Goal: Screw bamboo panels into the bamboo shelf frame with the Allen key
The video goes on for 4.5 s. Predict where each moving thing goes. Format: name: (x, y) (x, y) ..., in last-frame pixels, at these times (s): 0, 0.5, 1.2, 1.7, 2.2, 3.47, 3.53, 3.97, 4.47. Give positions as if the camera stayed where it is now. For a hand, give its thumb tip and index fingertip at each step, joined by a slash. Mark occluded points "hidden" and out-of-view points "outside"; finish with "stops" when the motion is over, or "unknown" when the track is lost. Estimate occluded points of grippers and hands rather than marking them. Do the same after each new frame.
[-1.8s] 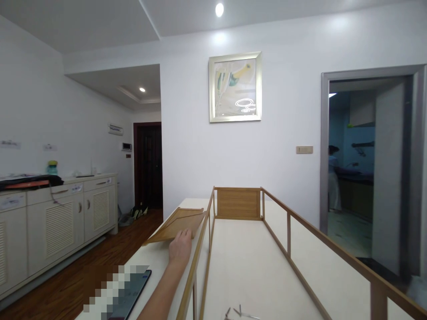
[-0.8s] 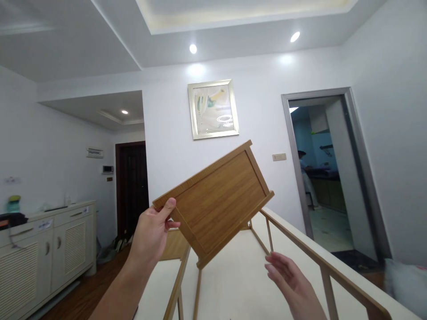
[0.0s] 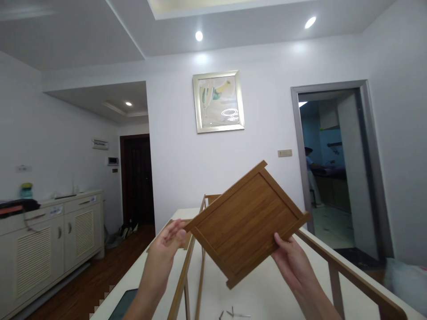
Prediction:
bamboo panel: (248, 224) (246, 228) (240, 229) (243, 233) (241, 230) (242, 229) stops
right hand: (275, 230)/(274, 224) (268, 220)/(271, 212) (258, 222)/(260, 216) (262, 229)/(263, 224) (266, 245)/(265, 243) (264, 256)/(263, 252) stops

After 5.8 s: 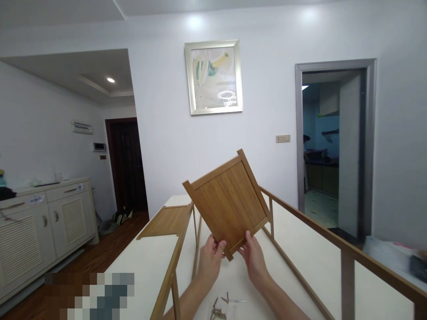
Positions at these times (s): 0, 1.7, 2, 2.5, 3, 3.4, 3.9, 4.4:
bamboo panel: (228, 204) (235, 225) (235, 225) (236, 229) (232, 227) (231, 228) (228, 228) (225, 225)
right hand: (248, 230)/(242, 230) (272, 222)/(271, 235) (275, 220)/(272, 224) (275, 223)/(271, 224) (271, 227)/(268, 230) (269, 231)/(267, 235) (268, 233)/(268, 231) (266, 229)/(265, 225)

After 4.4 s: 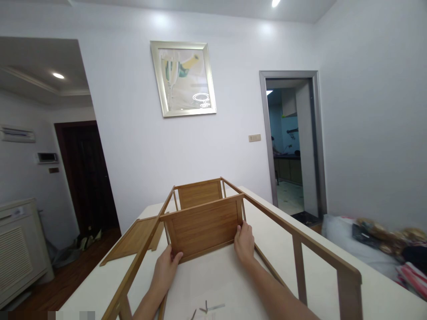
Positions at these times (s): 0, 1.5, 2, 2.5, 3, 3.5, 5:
left hand: (180, 250)/(178, 250) (177, 241)/(177, 252) (176, 243)/(178, 249) (177, 243)/(177, 250) (176, 246)/(177, 254) (176, 246)/(177, 253) (172, 247)/(172, 238)

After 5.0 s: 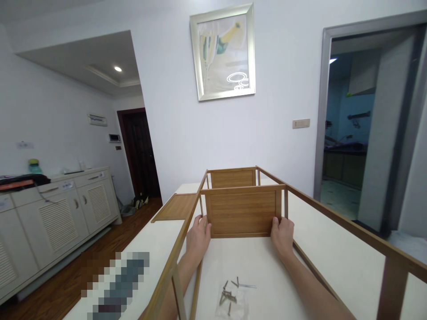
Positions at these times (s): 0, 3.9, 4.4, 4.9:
bamboo panel: (242, 212) (254, 232) (250, 223) (241, 217)
left hand: (207, 224)/(206, 216) (218, 225)/(212, 211) (213, 217)/(208, 206) (208, 215)/(202, 206)

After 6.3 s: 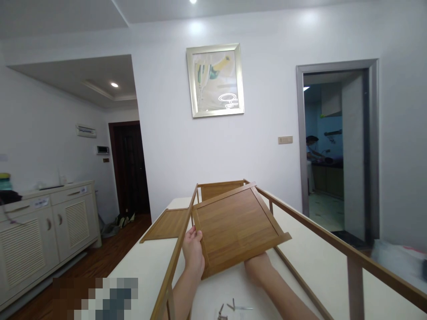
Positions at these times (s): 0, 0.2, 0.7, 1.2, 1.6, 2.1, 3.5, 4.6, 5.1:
bamboo panel: (234, 226) (230, 226) (230, 233) (231, 235) (232, 232) (231, 234) (234, 225) stops
left hand: (200, 230)/(195, 226) (201, 230)/(197, 226) (199, 232)/(195, 227) (199, 231)/(197, 227) (203, 235)/(197, 222) (203, 238)/(197, 226) (200, 237)/(201, 228) (229, 314)/(230, 307) (228, 308)/(230, 307)
right hand: (242, 256)/(243, 254) (244, 266)/(247, 268) (268, 227)/(274, 233) (266, 230)/(270, 239) (268, 230)/(270, 238) (268, 232)/(268, 237) (264, 225)/(265, 228) (268, 225)/(269, 234) (268, 225)/(269, 233)

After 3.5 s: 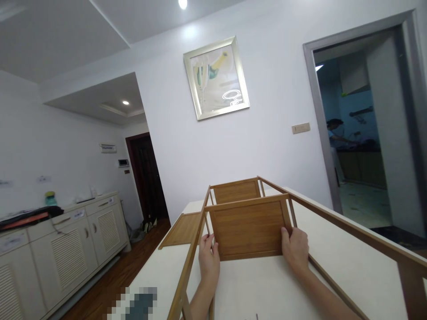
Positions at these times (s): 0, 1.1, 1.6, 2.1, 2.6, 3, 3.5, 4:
small metal screw: (257, 316) hidden outside (224, 252) (208, 227) (197, 211) (200, 210) hidden
left hand: (213, 243)/(214, 233) outside outside (228, 257)/(229, 252) unknown

